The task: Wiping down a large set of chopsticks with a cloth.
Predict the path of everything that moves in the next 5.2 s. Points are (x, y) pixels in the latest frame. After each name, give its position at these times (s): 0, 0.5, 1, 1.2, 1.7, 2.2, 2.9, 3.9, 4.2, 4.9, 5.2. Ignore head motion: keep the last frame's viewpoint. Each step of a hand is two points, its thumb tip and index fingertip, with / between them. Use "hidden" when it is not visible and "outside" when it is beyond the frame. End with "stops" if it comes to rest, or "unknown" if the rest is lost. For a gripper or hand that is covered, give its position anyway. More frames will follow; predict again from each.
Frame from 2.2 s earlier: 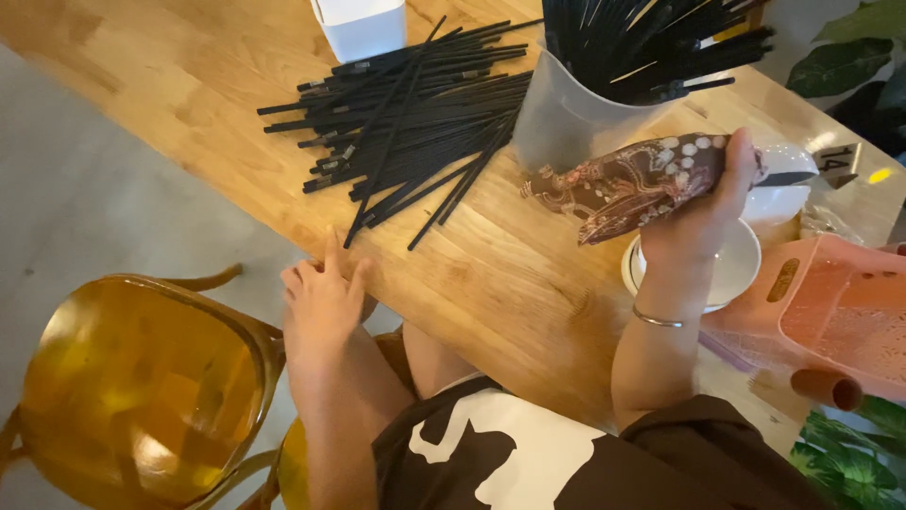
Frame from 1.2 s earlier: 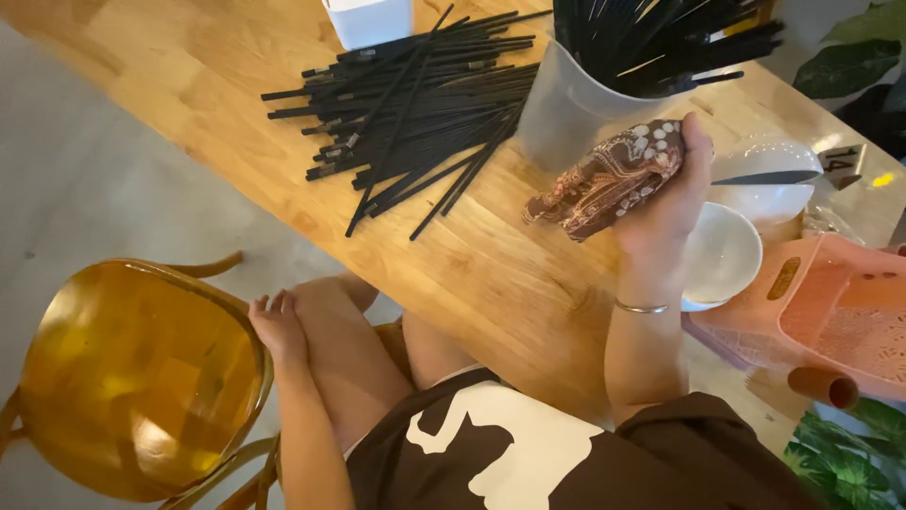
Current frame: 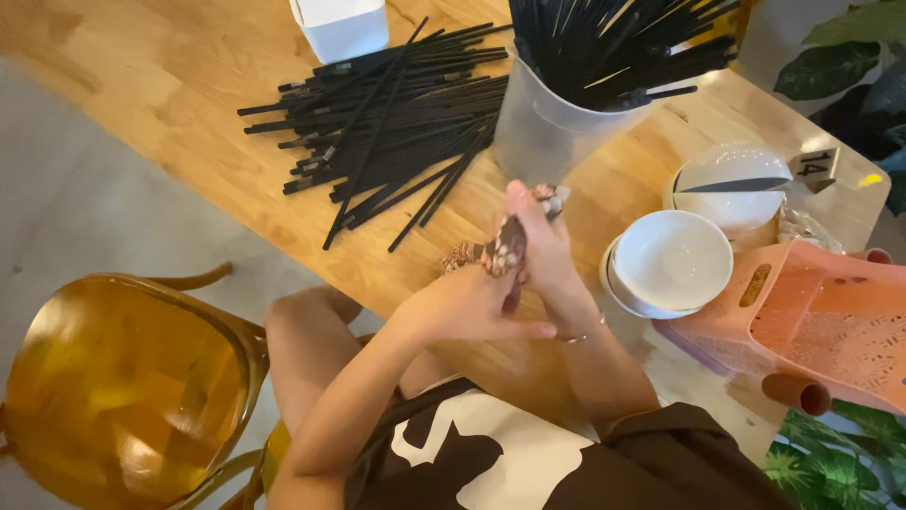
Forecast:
brown patterned cloth: (507, 241) (540, 209) (550, 197) (546, 196) (590, 162) (739, 197) (571, 154) (467, 306) (482, 236) (433, 252) (644, 151)
black chopstick: hidden hidden hidden hidden (383, 187) (509, 251) (498, 252) (349, 222) (489, 292) (544, 180) (456, 203)
black chopstick: hidden hidden hidden hidden hidden (511, 246) (537, 291) stops
black chopstick: hidden hidden hidden hidden hidden (510, 248) (564, 289) stops
black chopstick: hidden hidden hidden hidden (403, 178) (519, 248) (502, 241) stops
left hand: (547, 336)/(512, 294) (513, 257)/(503, 247) outside outside (155, 20)/(186, 30) (448, 164)/(464, 150) (462, 172)/(464, 154) (287, 183)/(220, 146) (443, 232)/(411, 158) (415, 265)/(415, 282) (332, 250)/(333, 249)
right hand: (520, 190)/(509, 223) (588, 154)/(552, 184) (633, 147)/(556, 162) (656, 143)/(586, 158) (685, 163)/(632, 115) (805, 229)/(866, 180) (665, 161)/(620, 99) (452, 289)/(450, 288) (495, 203)/(483, 223) (453, 242)/(437, 237) (747, 147)/(734, 125)

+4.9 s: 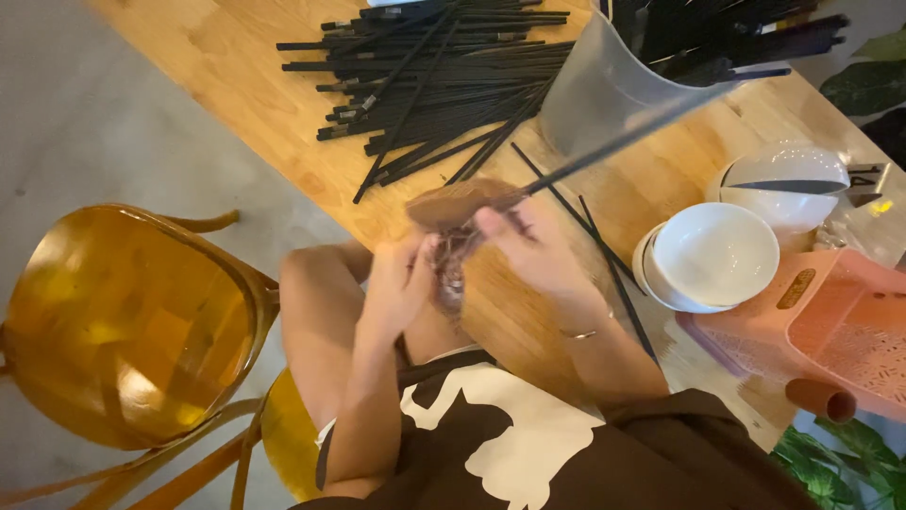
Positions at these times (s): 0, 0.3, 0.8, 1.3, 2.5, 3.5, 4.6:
brown patterned cloth: (459, 227) (685, 143) (712, 162) (551, 224) (532, 248) stops
pile of black chopsticks: (432, 81) (432, 81) (426, 78) (425, 54) (422, 59) (418, 76) (420, 51)
black chopstick: (580, 163) (482, 180) hidden hidden hidden hidden hidden
left hand: (437, 239)/(433, 257) (351, 216)/(352, 216) (446, 178)/(372, 89) (390, 123)/(326, 34) (435, 172)/(374, 80) (453, 197)/(417, 113) (404, 95)/(366, 44)
right hand: (481, 218)/(464, 212) (796, 147)/(783, 124) (831, 154)/(815, 119) (584, 176)/(570, 188) outside (418, 18)/outside (406, 42)/outside

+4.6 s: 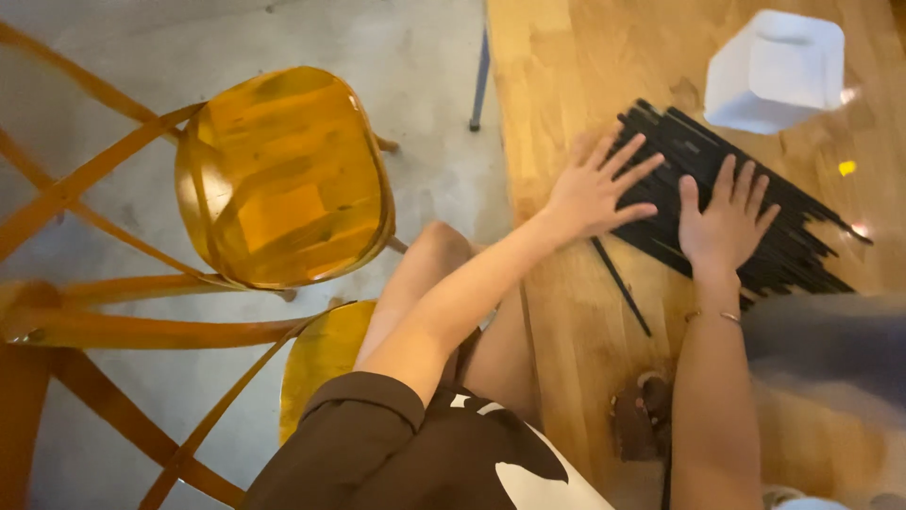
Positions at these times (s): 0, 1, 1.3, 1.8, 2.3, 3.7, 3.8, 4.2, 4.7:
brown patterned cloth: (641, 418) (641, 418) (641, 418) (641, 418) (641, 418) (641, 418) (641, 418) (758, 409) (845, 390)
pile of black chopsticks: (722, 210) (710, 189) (716, 192) (710, 188) (678, 165) (671, 160) (676, 157) (666, 150) (666, 150)
black chopstick: (692, 470) (692, 470) (692, 470) (692, 470) (692, 470) (692, 470) (692, 470) (692, 470) (681, 401)
left hand: (652, 212)/(658, 156) (648, 148)/(639, 110) (651, 255)/(696, 185) (667, 241)/(696, 166) (639, 213)/(656, 99) (651, 221)/(684, 125) (652, 215)/(696, 135) (654, 343)/(676, 339) (636, 330)/(642, 314)
right hand: (686, 179)/(736, 156) (682, 216)/(719, 182) (691, 210)/(747, 185) (763, 147)/(804, 137) (683, 105)/(742, 87) (675, 301)/(737, 269) (636, 369)/(701, 333) (796, 425)/(807, 421) outside

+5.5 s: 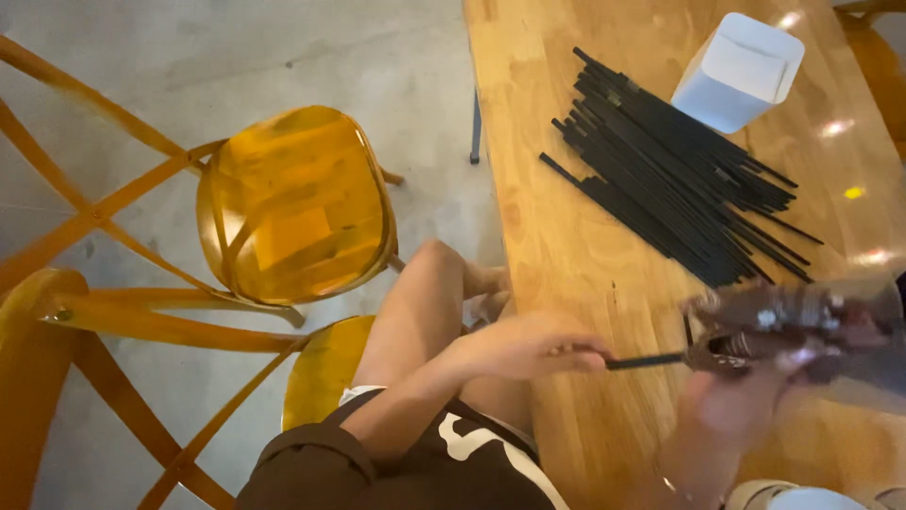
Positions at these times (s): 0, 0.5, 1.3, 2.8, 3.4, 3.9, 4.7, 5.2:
brown patterned cloth: (779, 329) (572, 291) (686, 310) (550, 300) (647, 297) (543, 300) (658, 319) outside
black chopstick: (665, 358) (683, 282) (590, 287) (677, 339) (596, 279) (684, 326) (548, 290) (575, 249)
left hand: (595, 377)/(612, 366) (538, 293)/(558, 265) (465, 258)/(474, 276) (468, 268)/(490, 280) (433, 236)/(457, 254) (498, 286)/(527, 275) (374, 247)/(402, 259) (435, 180)/(451, 201)
right hand: (800, 356)/(812, 320) (580, 300)/(579, 287) (718, 309)/(688, 285) (565, 303)/(574, 285) (649, 296)/(644, 274) (538, 299)/(544, 283) (684, 314)/(657, 291) (903, 464)/(895, 434)

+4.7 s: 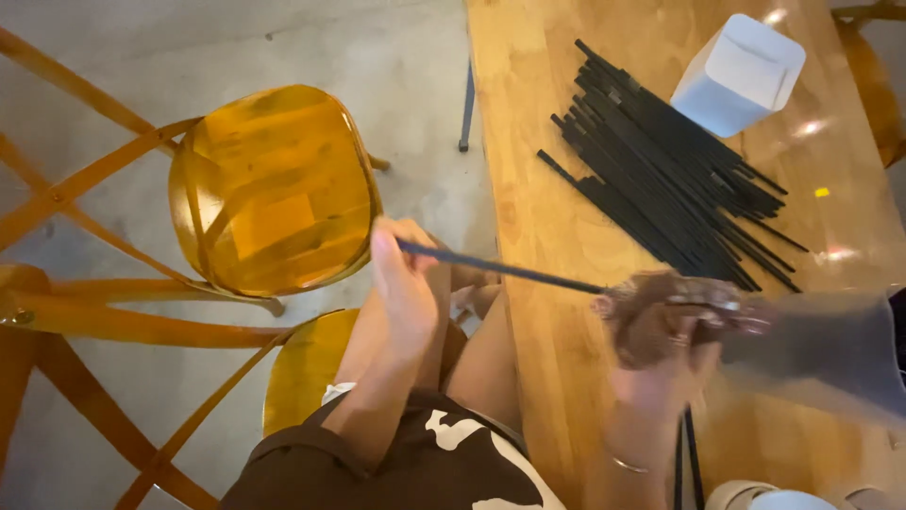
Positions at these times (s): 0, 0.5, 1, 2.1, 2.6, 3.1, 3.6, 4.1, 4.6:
brown patterned cloth: (679, 315) outside outside (574, 346) (486, 340) (552, 333) (620, 328) (718, 386) (813, 448)
black chopstick: (566, 283) (583, 241) (682, 259) hidden hidden hidden hidden hidden hidden
black chopstick: (678, 468) (678, 468) (678, 468) (575, 394) (607, 327) (612, 334) (601, 222) (540, 261) (609, 218)
left hand: (383, 237)/(412, 249) (446, 168)/(461, 190) (643, 223)/(651, 192) (650, 279)/(646, 259) (489, 352)/(497, 335) (570, 333)/(581, 312) (633, 301)/(648, 275) (601, 287)/(627, 297) (591, 300)/(593, 311)
right hand: (704, 309)/(678, 286) (903, 452)/(895, 423) outside (633, 303)/(635, 294) (651, 285)/(642, 291) (704, 313)/(662, 311) (606, 400)/(600, 385) (898, 461)/(841, 383) (831, 453)/(821, 416)

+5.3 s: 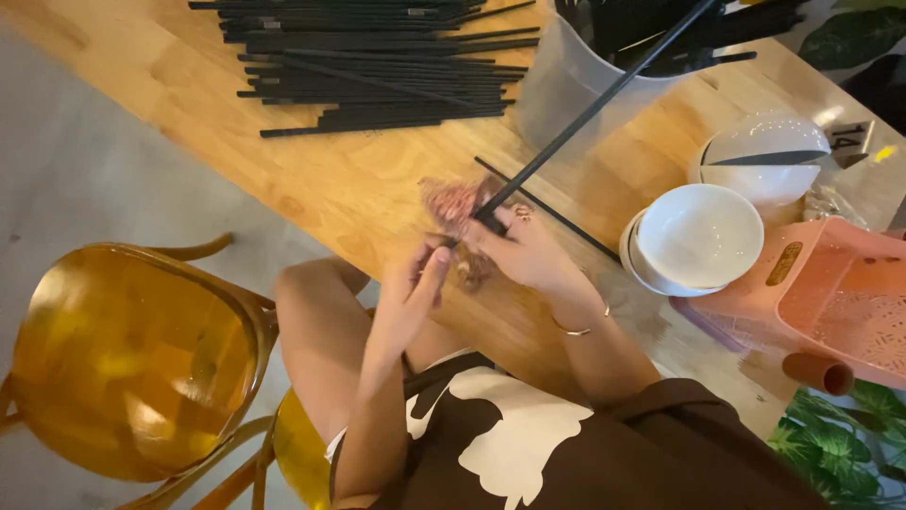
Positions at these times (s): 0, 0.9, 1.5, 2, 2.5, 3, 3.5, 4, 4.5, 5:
brown patterned cloth: (464, 220) (465, 240) (482, 251) (456, 229) (407, 258) (463, 296) (420, 286) (408, 283) (398, 303) (400, 289)
black chopstick: (573, 127) (605, 135) (626, 151) (519, 150) (434, 151) (612, 166) (542, 141) (236, 200) (213, 187) (196, 217)
left hand: (442, 251)/(451, 263) (443, 251)/(440, 248) (444, 255)/(440, 255) (429, 265)/(425, 283) (428, 275)/(440, 279) (440, 297)/(439, 272) (430, 295)/(424, 273) (362, 259)/(376, 238) (333, 252)/(351, 244) (335, 251)/(357, 240)
right hand: (469, 224)/(458, 216) (479, 249)/(445, 201) (493, 257)/(474, 232) (496, 218)/(475, 209) (433, 255)/(420, 257) (481, 231)/(467, 249) (443, 275)/(427, 247) (413, 283)/(404, 279) (396, 287)/(404, 282) (401, 269)/(417, 270)

